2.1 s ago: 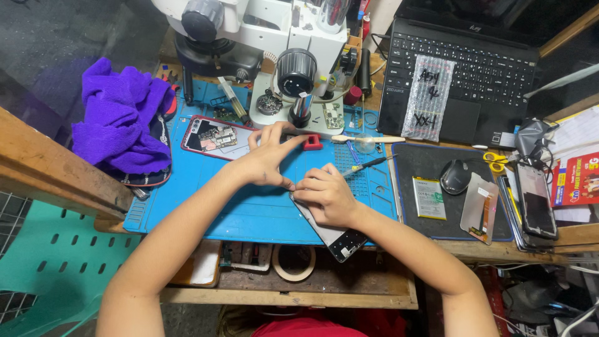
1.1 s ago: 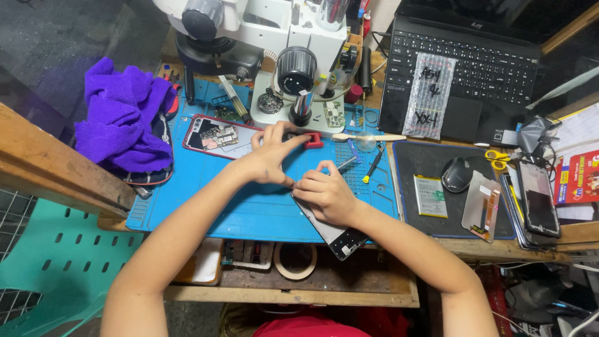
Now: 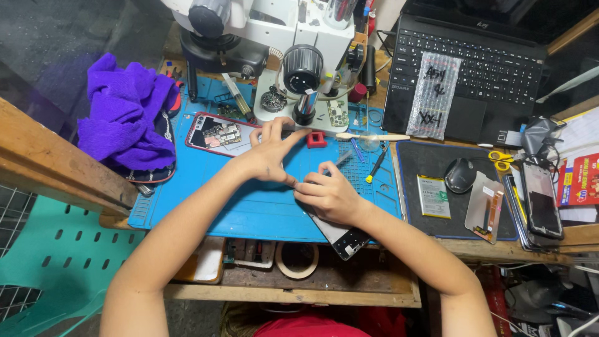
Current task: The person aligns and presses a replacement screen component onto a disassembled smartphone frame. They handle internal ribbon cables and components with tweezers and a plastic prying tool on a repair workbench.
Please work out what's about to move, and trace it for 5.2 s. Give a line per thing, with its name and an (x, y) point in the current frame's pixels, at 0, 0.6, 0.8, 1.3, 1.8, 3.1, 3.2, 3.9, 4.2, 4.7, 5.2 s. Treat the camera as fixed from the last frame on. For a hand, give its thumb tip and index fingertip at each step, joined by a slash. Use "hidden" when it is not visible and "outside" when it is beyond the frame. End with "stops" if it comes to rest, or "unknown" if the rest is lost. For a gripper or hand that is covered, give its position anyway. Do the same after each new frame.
smartphone frame with grey plate and black end: (332, 228) (332, 229) (332, 228) (333, 227) (330, 217) (332, 216) (332, 217) (342, 190) (337, 184) (330, 186) (332, 187)
left hand: (292, 187)/(308, 131) (292, 190)/(305, 131) (293, 190)/(306, 131) (293, 189)/(306, 131) (293, 189)/(313, 138) (302, 141)/(299, 145) (303, 141)/(298, 147) (317, 146)/(334, 154) (312, 141)/(331, 152) (310, 141)/(330, 151) (311, 145)/(330, 157)
right hand: (302, 201)/(297, 194) (298, 196)/(297, 189) (299, 195)/(297, 188) (304, 200)/(296, 195) (323, 194)/(315, 188) (323, 182)/(321, 179) (321, 183)/(320, 180) (357, 144)/(363, 138) (360, 142)/(366, 132) (343, 158)/(344, 138) (336, 164)/(337, 159)

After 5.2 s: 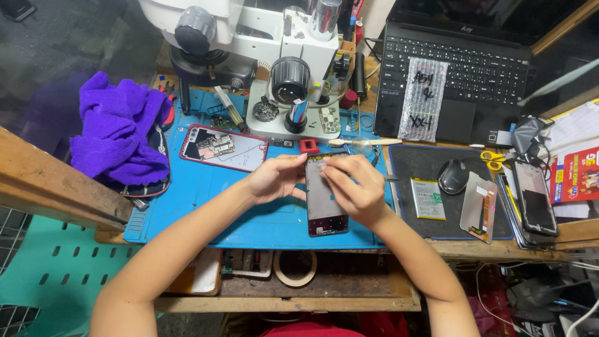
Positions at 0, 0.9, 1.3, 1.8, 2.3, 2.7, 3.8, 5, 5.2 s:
smartphone frame with grey plate and black end: (325, 196) (324, 202) (325, 203) (325, 204) stops
right hand: (327, 173)/(328, 168) (323, 179)/(318, 168) (319, 181)/(316, 172) (320, 187)/(315, 176) (321, 178)/(318, 171) (320, 178)/(319, 172) (320, 187)/(315, 178) (320, 183)/(315, 175) (320, 178)/(317, 171)

